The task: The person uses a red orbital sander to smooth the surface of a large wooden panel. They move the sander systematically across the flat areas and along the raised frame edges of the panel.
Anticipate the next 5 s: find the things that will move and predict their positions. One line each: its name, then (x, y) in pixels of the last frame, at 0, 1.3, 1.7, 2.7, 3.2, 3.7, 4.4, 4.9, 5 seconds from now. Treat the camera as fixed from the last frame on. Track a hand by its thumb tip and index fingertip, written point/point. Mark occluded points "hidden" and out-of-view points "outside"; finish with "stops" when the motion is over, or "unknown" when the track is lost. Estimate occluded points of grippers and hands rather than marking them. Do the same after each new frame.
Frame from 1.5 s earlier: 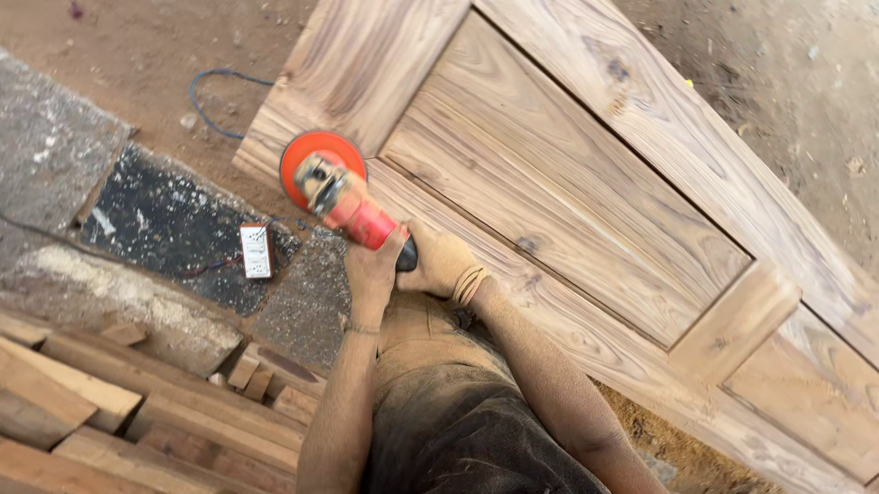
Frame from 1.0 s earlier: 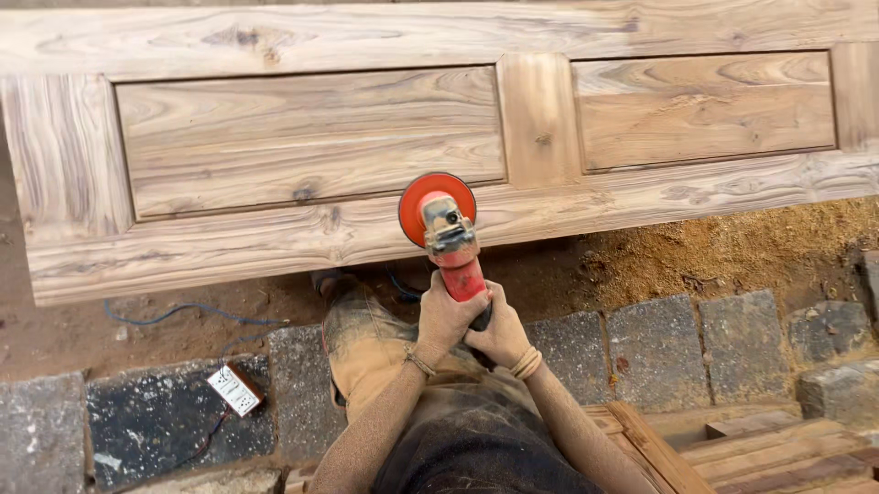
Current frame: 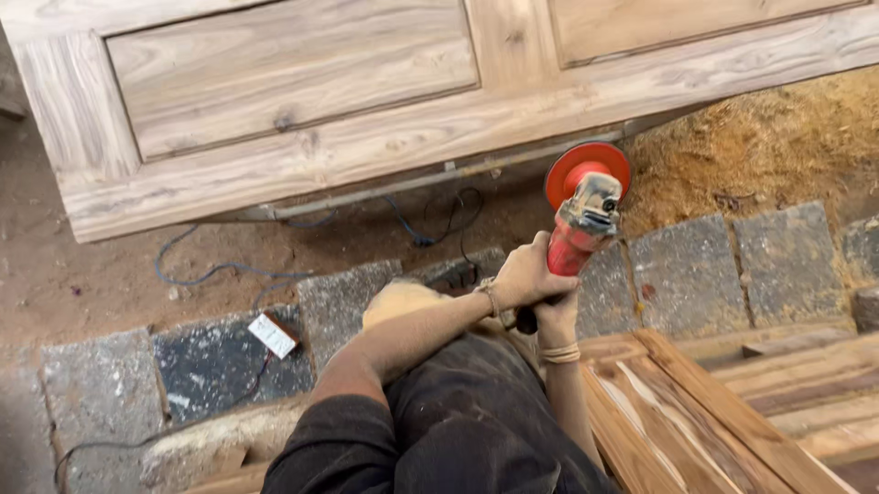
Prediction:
red power sander with orange disc: (582, 224) (494, 82) (501, 78) (510, 107) (500, 77) (496, 78) (463, 31) (472, 106) (472, 119)
left hand: (579, 297)/(549, 264) (510, 115)/(486, 114) (514, 117)/(485, 116) (521, 140)/(494, 139) (510, 112)/(483, 113) (506, 109)/(482, 113) (483, 62)/(457, 73) (486, 142)/(460, 143) (487, 153)/(460, 151)
right hand: (533, 301)/(560, 272) (473, 129)/(505, 110) (477, 121)/(501, 115) (481, 142)/(516, 129) (474, 117)/(501, 114) (463, 114)/(491, 110) (447, 75)/(470, 64) (449, 155)/(479, 140) (450, 165)/(481, 151)

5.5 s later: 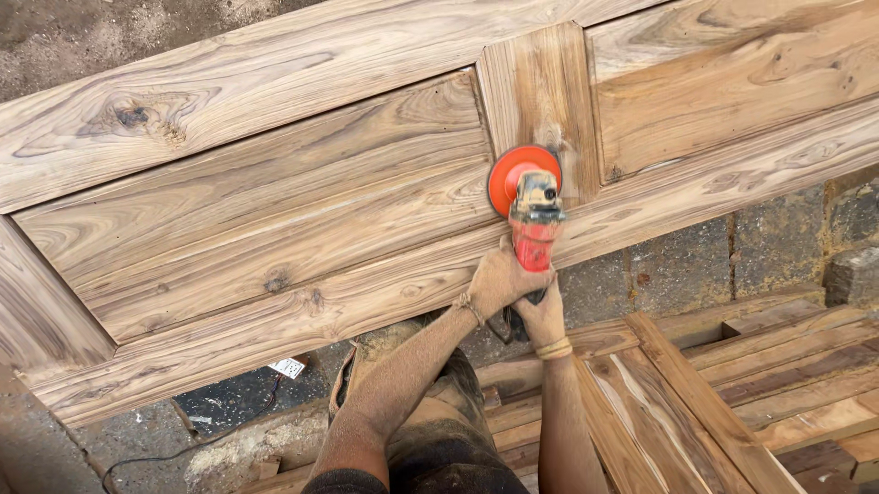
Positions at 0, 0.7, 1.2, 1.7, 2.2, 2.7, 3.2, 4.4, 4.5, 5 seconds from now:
red power sander with orange disc: (533, 217) (535, 174) (549, 260) (536, 94) (554, 155) (564, 252) (554, 91) (574, 126) (573, 151) (579, 242)
left hand: (552, 277)/(517, 244) (556, 237)/(523, 207) (560, 321)/(521, 289) (560, 160)/(529, 132) (572, 219)/(522, 197) (575, 313)/(536, 285) (576, 159)/(527, 143) (597, 193)/(546, 170) (593, 217)/(542, 195) (594, 306)/(552, 276)
right hand: (508, 294)/(531, 264) (511, 258)/(533, 231) (515, 325)/(537, 303) (515, 187)/(534, 164) (528, 236)/(545, 220) (531, 321)/(548, 304) (530, 181)/(553, 159) (550, 210)/(567, 190) (553, 237)/(569, 221) (549, 316)/(567, 296)

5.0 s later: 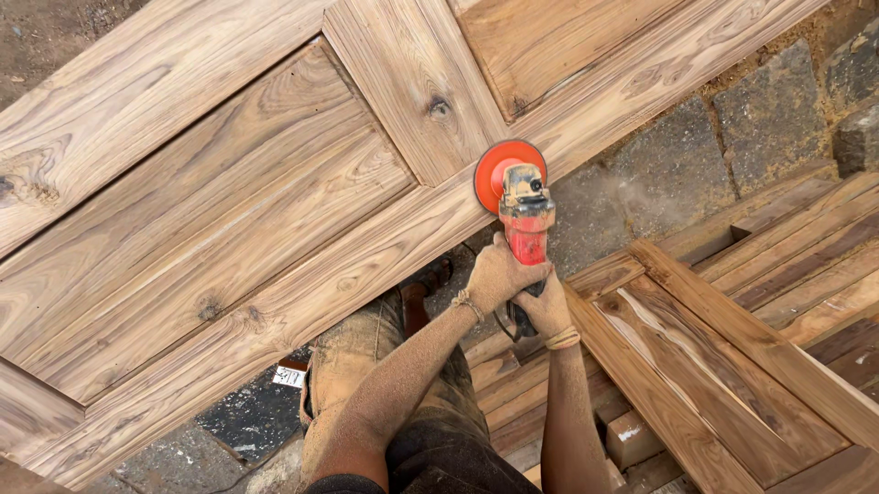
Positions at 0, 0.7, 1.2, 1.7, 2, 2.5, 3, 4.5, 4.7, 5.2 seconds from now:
red power sander with orange disc: (523, 209) outside (503, 152) (508, 238) (370, 323) (387, 354) (473, 325) (596, 128) (660, 68) (629, 96)
left hand: (549, 271)/(507, 249) (460, 50)/(421, 52) (542, 211)/(493, 189) (539, 298)/(496, 271) (424, 344)/(397, 329) (439, 379)/(413, 355) (531, 351)/(496, 318) (673, 146)/(616, 140) (737, 101)/(673, 103) (711, 99)/(645, 119)
right hand: (509, 290)/(527, 266) (433, 107)/(450, 72) (500, 241)/(519, 208) (501, 317)/(520, 283) (423, 379)/(422, 332) (438, 414)/(442, 356) (526, 386)/(525, 324) (661, 200)/(649, 120) (715, 169)/(703, 88) (713, 162)/(681, 97)

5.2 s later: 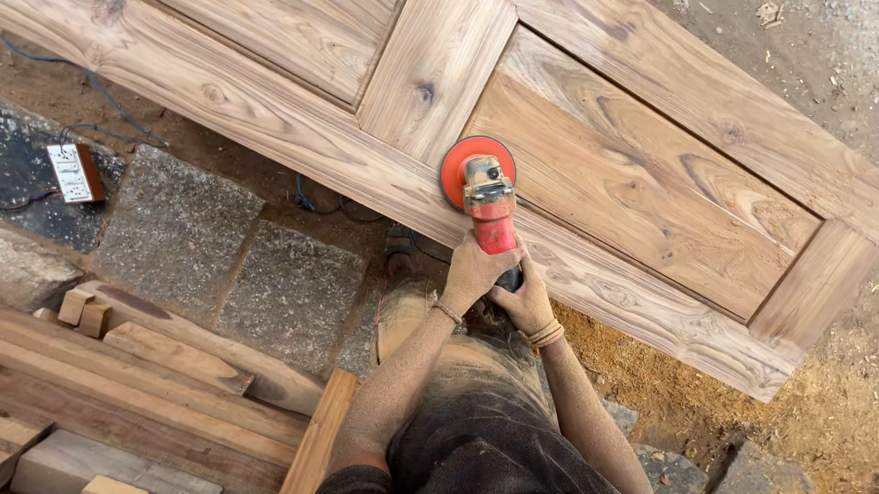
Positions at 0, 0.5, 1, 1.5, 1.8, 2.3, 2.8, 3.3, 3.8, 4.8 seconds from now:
red power sander with orange disc: (488, 199) (495, 200) (492, 196) (498, 195) (525, 209) (618, 239) (676, 254) (755, 292) (738, 279) (704, 261)
left hand: (523, 254)/(487, 239) (530, 258)/(490, 242) (525, 259)/(488, 239) (534, 255)/(499, 231) (556, 269)/(517, 239) (644, 297)/(603, 272) (698, 313)/(654, 283) (757, 341)/(721, 306) (743, 329)/(711, 292) (710, 317)/(679, 285)
right hand: (485, 289)/(511, 236) (493, 288)/(520, 235) (485, 288)/(514, 236) (492, 287)/(523, 232) (516, 297)/(547, 245) (609, 319)/(637, 274) (665, 329)/(693, 291) (727, 346)/(748, 324) (717, 329)/(737, 310) (685, 320)/(701, 299)

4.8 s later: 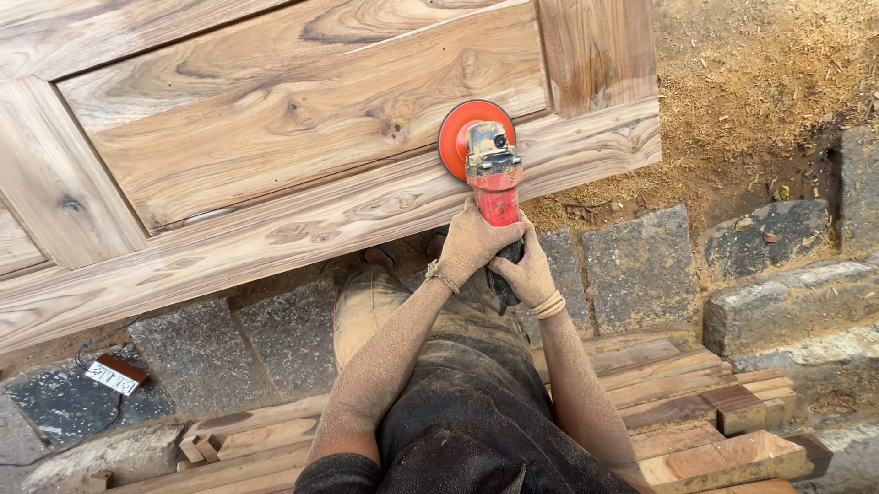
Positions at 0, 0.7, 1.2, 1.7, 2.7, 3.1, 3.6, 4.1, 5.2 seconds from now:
red power sander with orange disc: (490, 167) (353, 225) (307, 250) (453, 186) (542, 214) (638, 195) (659, 186) (609, 195) (384, 279)
left hand: (525, 229)/(494, 201) (400, 274)/(375, 254) (357, 268)/(350, 260) (510, 227)/(483, 217) (585, 276)/(547, 254) (677, 260)/(642, 235) (691, 251)/(641, 227) (662, 255)/(605, 230) (444, 300)/(418, 292)
right hand: (488, 260)/(514, 209) (380, 313)/(397, 252) (359, 316)/(360, 252) (492, 272)/(504, 211) (547, 303)/(567, 260) (627, 284)/(646, 255) (642, 275)/(657, 251) (624, 285)/(635, 244) (444, 338)/(441, 293)

